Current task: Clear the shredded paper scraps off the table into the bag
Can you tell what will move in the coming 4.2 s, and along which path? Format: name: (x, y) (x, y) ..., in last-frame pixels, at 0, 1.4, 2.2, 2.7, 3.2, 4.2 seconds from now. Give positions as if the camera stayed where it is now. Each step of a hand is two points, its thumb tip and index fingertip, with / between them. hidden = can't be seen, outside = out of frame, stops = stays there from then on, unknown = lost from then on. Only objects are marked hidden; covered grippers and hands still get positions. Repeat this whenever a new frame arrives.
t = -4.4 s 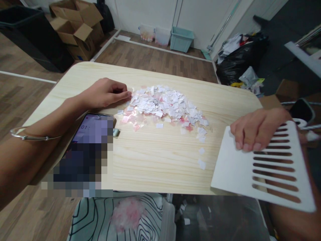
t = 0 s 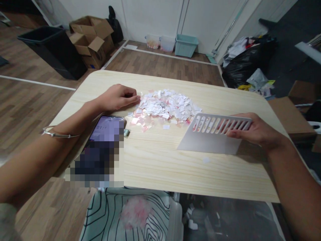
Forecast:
white slotted plastic scraper: (215, 134) (211, 133) (223, 134) (239, 175) (263, 181) (252, 190)
small white paper scrap: (206, 160) (206, 160) (206, 160) (242, 208) hidden hidden
right hand: (220, 138)/(222, 131) (218, 126)/(212, 109) (231, 134)/(230, 126) (252, 172)/(249, 164) (295, 197)/(289, 187) (262, 209)/(265, 199)

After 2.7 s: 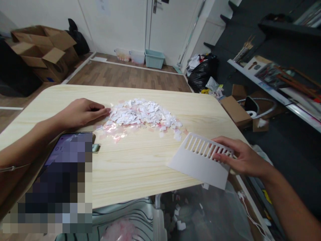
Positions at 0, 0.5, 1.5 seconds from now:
white slotted plastic scraper: (202, 161) (214, 160) (212, 170)
right hand: (208, 155)/(208, 150) (230, 164)/(228, 158) (221, 183)/(219, 173)

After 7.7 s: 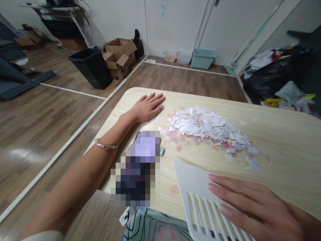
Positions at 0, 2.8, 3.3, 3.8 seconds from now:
white slotted plastic scraper: (208, 204) (240, 224) (227, 185) hidden
right hand: (235, 214)/(212, 208) (236, 221)/outside (236, 195)/(237, 212) unknown

